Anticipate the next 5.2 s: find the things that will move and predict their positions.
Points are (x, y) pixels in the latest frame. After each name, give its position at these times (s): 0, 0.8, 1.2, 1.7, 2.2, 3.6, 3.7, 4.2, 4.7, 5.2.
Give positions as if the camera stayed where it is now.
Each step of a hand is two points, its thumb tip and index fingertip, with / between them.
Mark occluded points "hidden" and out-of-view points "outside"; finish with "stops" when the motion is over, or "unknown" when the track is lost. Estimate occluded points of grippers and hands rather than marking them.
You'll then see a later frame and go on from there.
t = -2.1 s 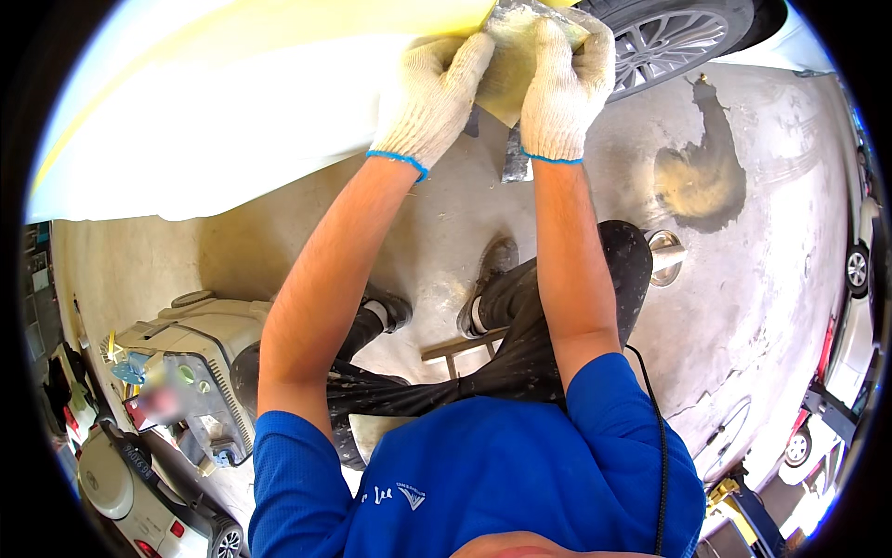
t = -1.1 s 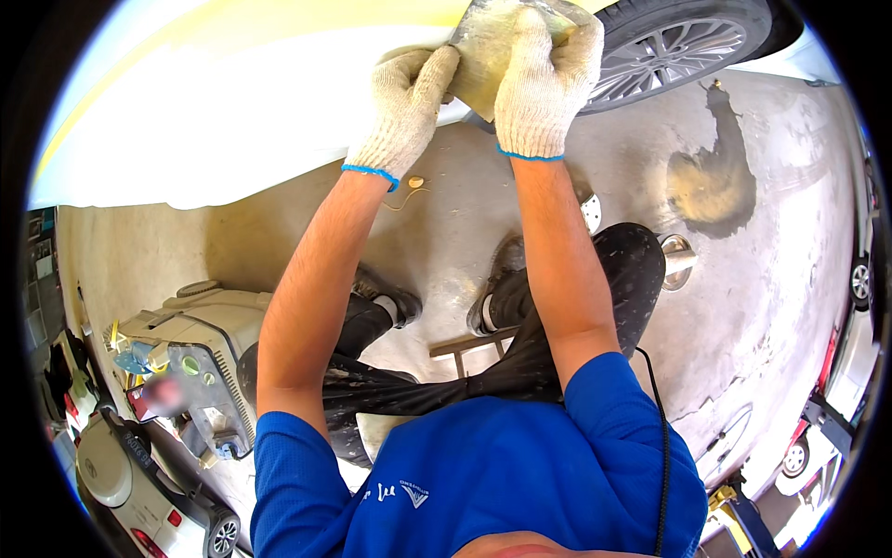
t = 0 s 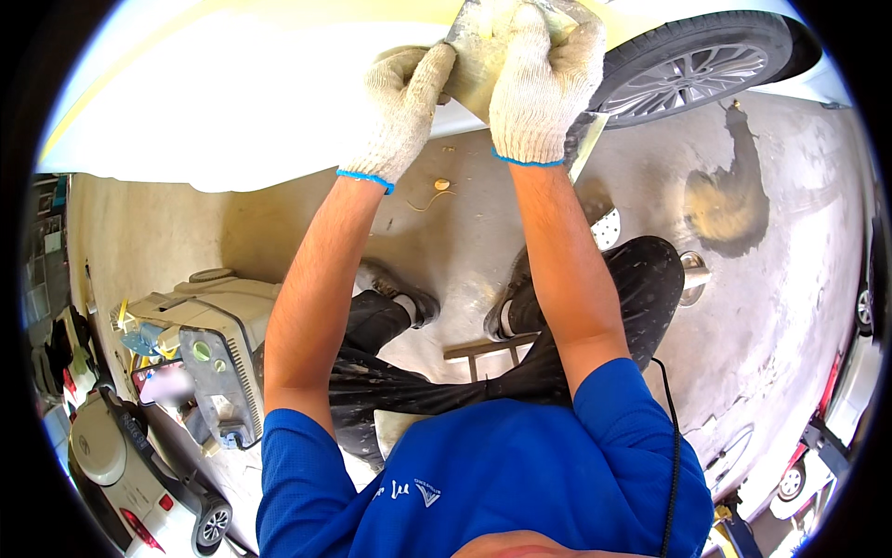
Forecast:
rectangular metal filler spreader: (488, 49) (423, 37) (355, 77) (516, 81) (516, 55) (515, 62) (506, 53) (389, 35) (444, 52) (464, 51)
left hand: (451, 53)/(448, 67) (386, 45)/(395, 67) (345, 117)/(342, 105) (378, 165)/(381, 129) (461, 95)/(447, 67) (377, 172)/(366, 147) (365, 192)/(357, 163) (365, 199)/(357, 172) (366, 206)/(360, 181) (368, 210)/(364, 183)
right hand: (528, 22)/(536, 15) (468, 5)/outside (345, 78)/(348, 63) (558, 57)/(565, 43) (561, 34)/(574, 22) (564, 41)/(577, 33) (552, 34)/(570, 23) (404, 2)/outside (488, 19)/(507, 5) (515, 19)/(527, 8)

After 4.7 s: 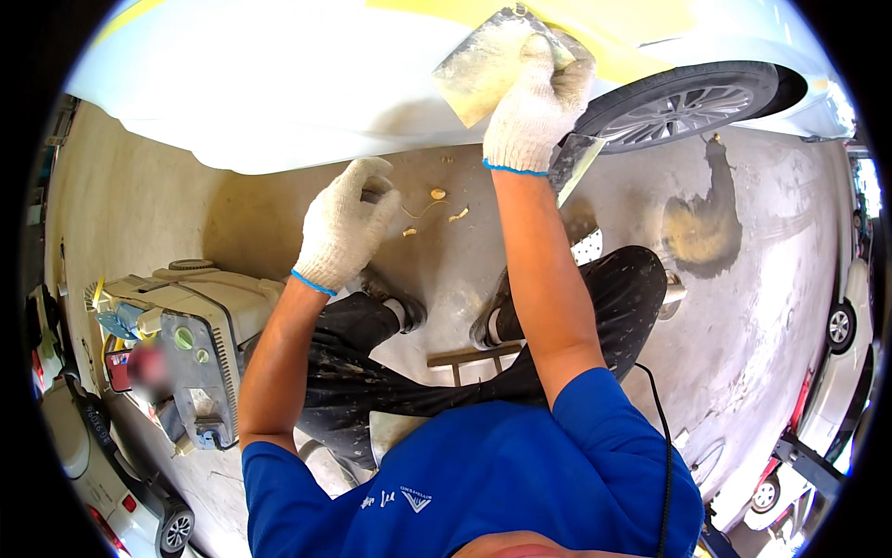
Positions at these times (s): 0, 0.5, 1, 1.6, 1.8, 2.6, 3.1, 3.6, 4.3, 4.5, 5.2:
rectangular metal filler spreader: (493, 63) (508, 65) (482, 58) (494, 62) (474, 60) (506, 41) (498, 48) (523, 59) (531, 57) (527, 55) (598, 92)
right hand: (539, 42)/(554, 33) (559, 46)/(569, 38) (527, 36)/(545, 27) (538, 40)/(555, 29) (522, 34)/(540, 23) (554, 6)/(563, 1) (547, 19)/(559, 9) (570, 35)/(579, 23) (572, 32)/(574, 18) (574, 32)/(582, 19) (629, 74)/(628, 66)

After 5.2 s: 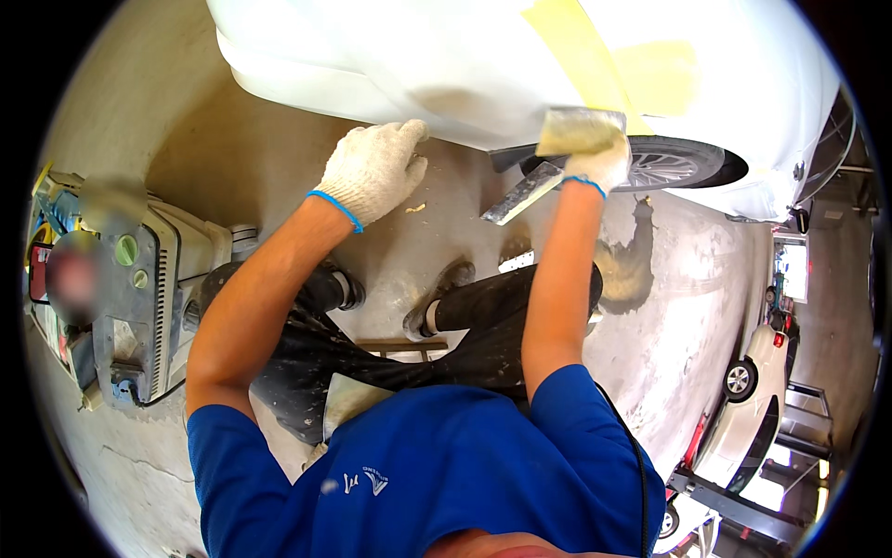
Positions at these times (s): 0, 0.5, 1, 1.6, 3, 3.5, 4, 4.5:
rectangular metal filler spreader: (580, 133) (576, 131) (569, 127) (583, 139) (573, 121) (591, 133) (612, 177) (520, 159)
left hand: (414, 159)/(411, 141) (419, 161)/(416, 142) (420, 168)/(420, 148) (420, 170)/(418, 150) (428, 167)/(419, 159) (430, 169)/(430, 156) (429, 169)/(431, 156) (454, 190)/(444, 187)
right hand: (610, 126)/(610, 120) (612, 126)/(619, 123) (609, 124)/(614, 122) (617, 137)/(624, 138) (599, 113)/(600, 103) (614, 126)/(613, 115) (633, 157)/(623, 145) (537, 125)/(529, 116)

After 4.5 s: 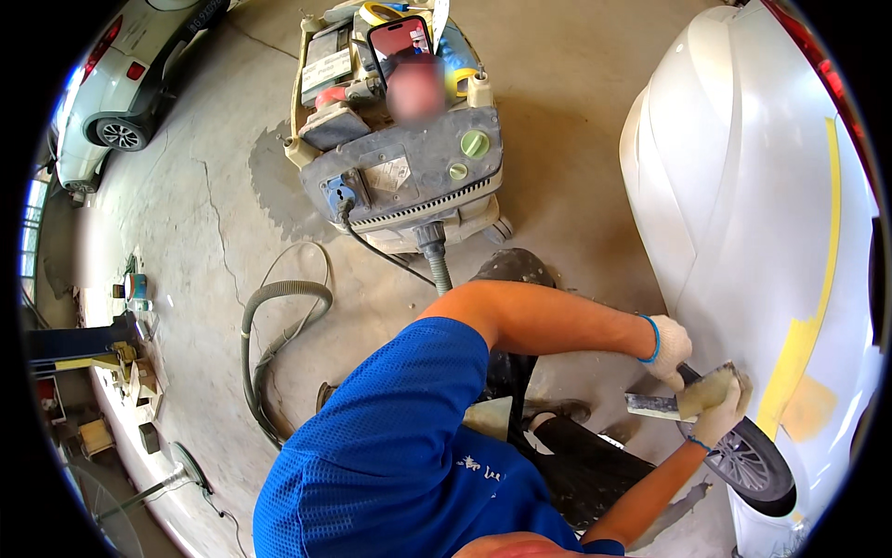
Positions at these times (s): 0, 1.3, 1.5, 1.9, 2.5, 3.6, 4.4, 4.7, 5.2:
rectangular metal filler spreader: (707, 392) (675, 368) (671, 368) (666, 362) (677, 445) (598, 451) (592, 443) (592, 449) (580, 456)
wide triangular putty knife: (489, 417) (489, 417) (489, 417) (489, 417) (489, 417) (648, 356) (641, 376) (639, 401) (623, 383)
left hand: (673, 376)/(665, 367) (674, 360)/(669, 353) (670, 360)/(664, 353) (682, 354)/(676, 346) (536, 404)/(513, 388) (611, 427)/(613, 399) (609, 453)/(602, 434) (605, 464)/(587, 449) (591, 455)/(579, 426)
right hand: (734, 382)/(734, 372) (762, 427)/(762, 417) (759, 426)/(760, 417) (724, 434)/(721, 428) (677, 465)/(680, 450) (611, 465)/(621, 447) (590, 442)/(610, 421) (598, 465)/(619, 427) (601, 452)/(612, 430)

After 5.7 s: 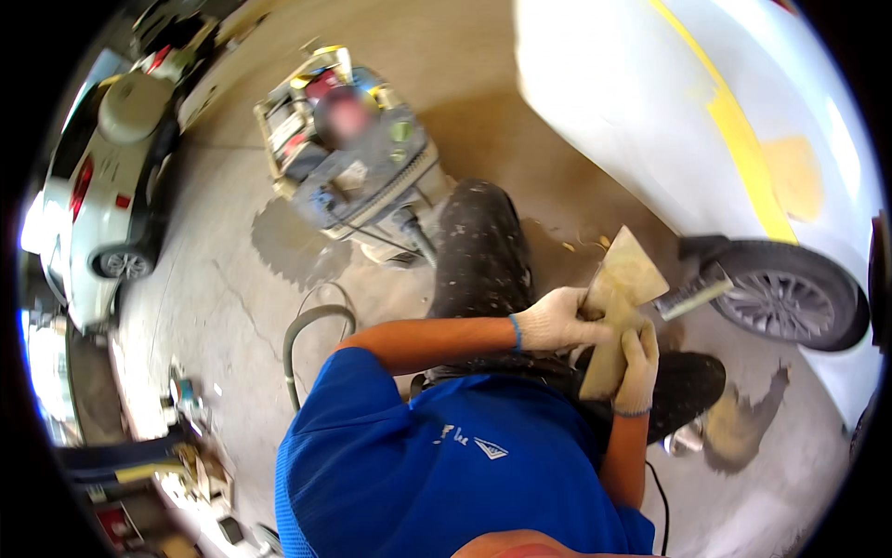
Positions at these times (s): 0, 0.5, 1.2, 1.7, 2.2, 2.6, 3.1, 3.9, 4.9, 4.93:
rectangular metal filler spreader: (609, 356) (619, 354) (592, 345) (593, 299) (606, 300) (615, 299) (608, 295) (610, 260) (631, 280) (632, 283)
wide triangular putty knife: (624, 275) (591, 217) (599, 277) (567, 244) (588, 270) (607, 273) (597, 263) (603, 222) (619, 248) (623, 252)
left hand: (607, 328)/(602, 316) (606, 267)/(600, 262) (590, 311)/(587, 305) (580, 273)/(571, 284) (595, 287)/(596, 296) (606, 289)/(610, 296) (600, 286)/(601, 293) (602, 267)/(602, 259) (603, 291)/(601, 292) (603, 292)/(600, 294)
right hand: (627, 332)/(622, 317) (632, 332)/(627, 317) (598, 326)/(592, 317) (718, 260)/(711, 260) (771, 214)/(770, 219) (776, 182)/(772, 188) (771, 184)/(768, 180) (645, 285)/(636, 257) (642, 305)/(641, 288) (639, 307)/(638, 294)

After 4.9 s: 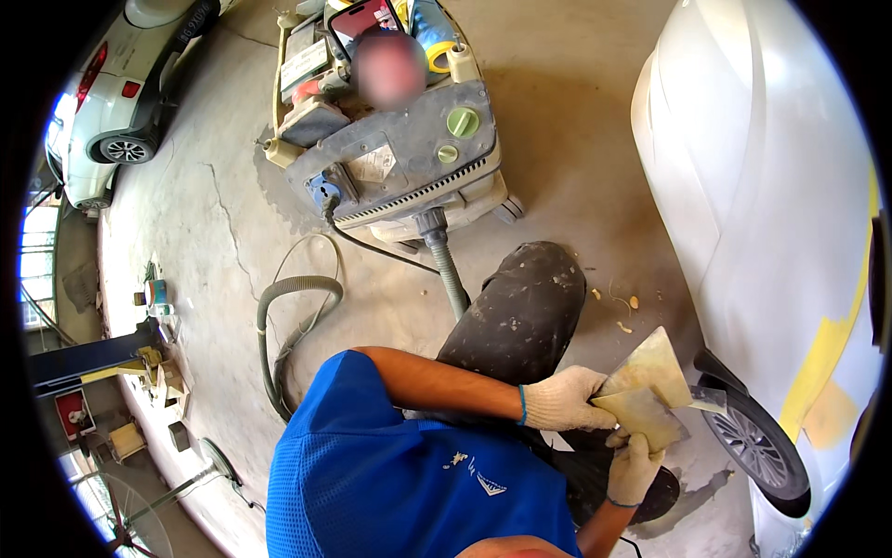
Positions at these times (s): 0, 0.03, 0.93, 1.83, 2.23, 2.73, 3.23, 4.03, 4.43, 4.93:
rectangular metal filler spreader: (643, 417) (641, 420) (606, 441) (593, 438) (580, 430) (637, 439) (799, 416) hidden hidden hidden
wide triangular putty knife: (651, 368) (652, 374) (651, 397) (626, 369) (622, 350) (616, 356) (621, 354) (645, 365) stops
left hand: (610, 427)/(608, 417) (609, 427)/(606, 418) (617, 438)/(610, 423) (607, 421)/(604, 410) (614, 400)/(616, 388) (615, 404)/(607, 400) (616, 400)/(611, 407) (614, 403)/(614, 391) stops
right hand: (637, 440)/(647, 420) (633, 440)/(641, 424) (622, 451)/(618, 454) (603, 441)/(626, 413) (597, 456)/(599, 440) (636, 468)/(642, 457) (778, 452)/(796, 439) (590, 388)/(590, 390) stops

